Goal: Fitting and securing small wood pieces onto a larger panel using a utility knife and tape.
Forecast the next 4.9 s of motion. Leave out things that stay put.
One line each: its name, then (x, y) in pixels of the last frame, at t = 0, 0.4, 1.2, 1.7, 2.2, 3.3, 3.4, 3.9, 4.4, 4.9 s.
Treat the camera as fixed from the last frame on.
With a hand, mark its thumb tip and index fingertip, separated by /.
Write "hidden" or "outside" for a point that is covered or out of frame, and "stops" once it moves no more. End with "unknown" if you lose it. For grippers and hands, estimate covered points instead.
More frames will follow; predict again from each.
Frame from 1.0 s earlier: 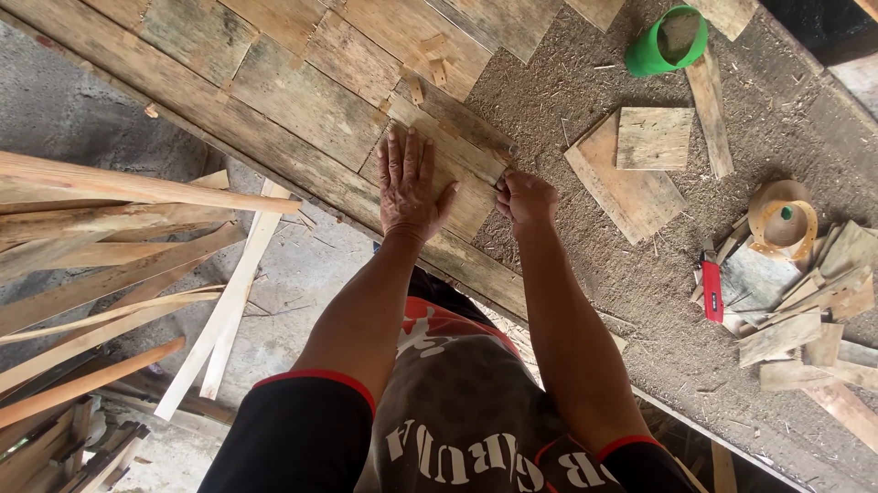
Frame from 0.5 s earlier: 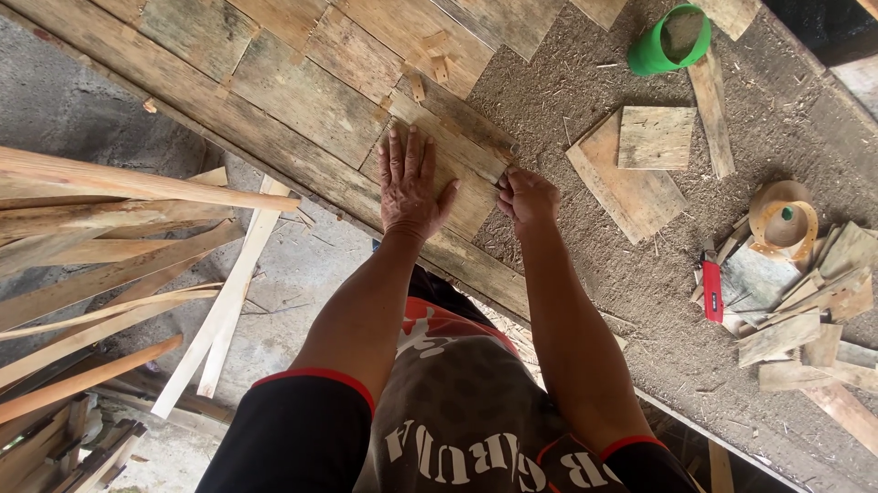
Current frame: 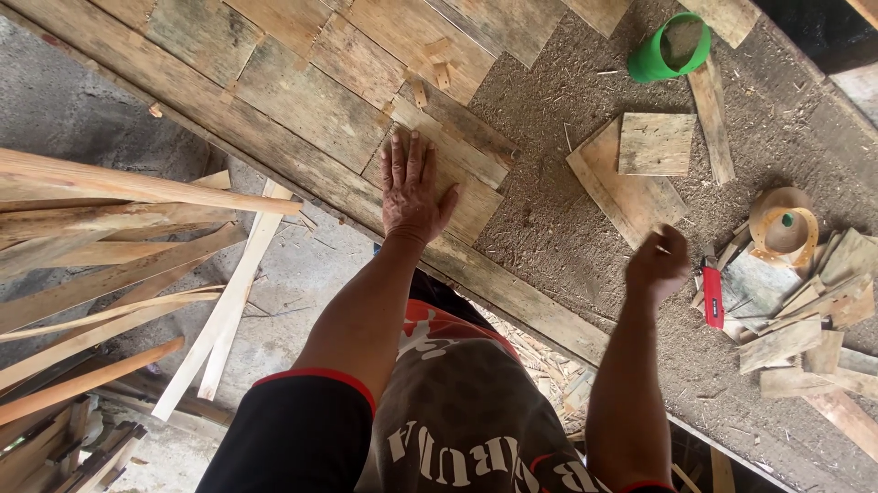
red utility knife: (712, 292) (711, 279) (696, 283) (655, 269) (652, 251) (413, 149) (412, 148) (408, 147) (406, 153) (414, 158)
left hand: (457, 183)/(427, 140) (459, 181)/(428, 137) (455, 180)/(422, 136) (454, 181)/(425, 137) (455, 181)/(423, 137) (440, 184)/(406, 146) (440, 183)/(407, 146) (440, 184)/(406, 147) (438, 188)/(402, 152) (438, 189)/(401, 152)
right hand: (658, 233)/(663, 225) (690, 302)/(716, 282) (684, 294)/(701, 295) (649, 280)/(669, 276) (651, 263)/(657, 248) (451, 157)/(430, 135) (453, 158)/(429, 135) (453, 164)/(424, 135) (452, 166)/(423, 141) (464, 173)/(434, 148)

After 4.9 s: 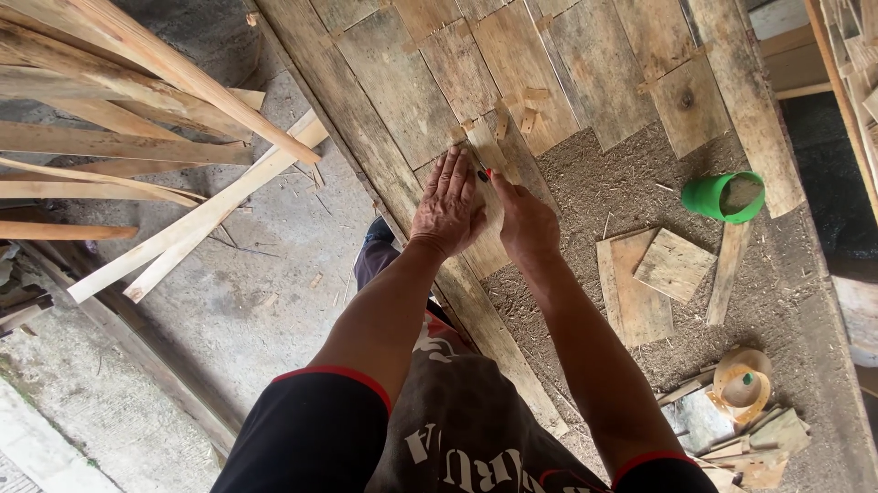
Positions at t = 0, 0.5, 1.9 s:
red utility knife: (490, 174) (497, 183) (514, 206)
right hand: (514, 208)/(500, 171) (522, 223)/(508, 184) (538, 233)/(523, 202)

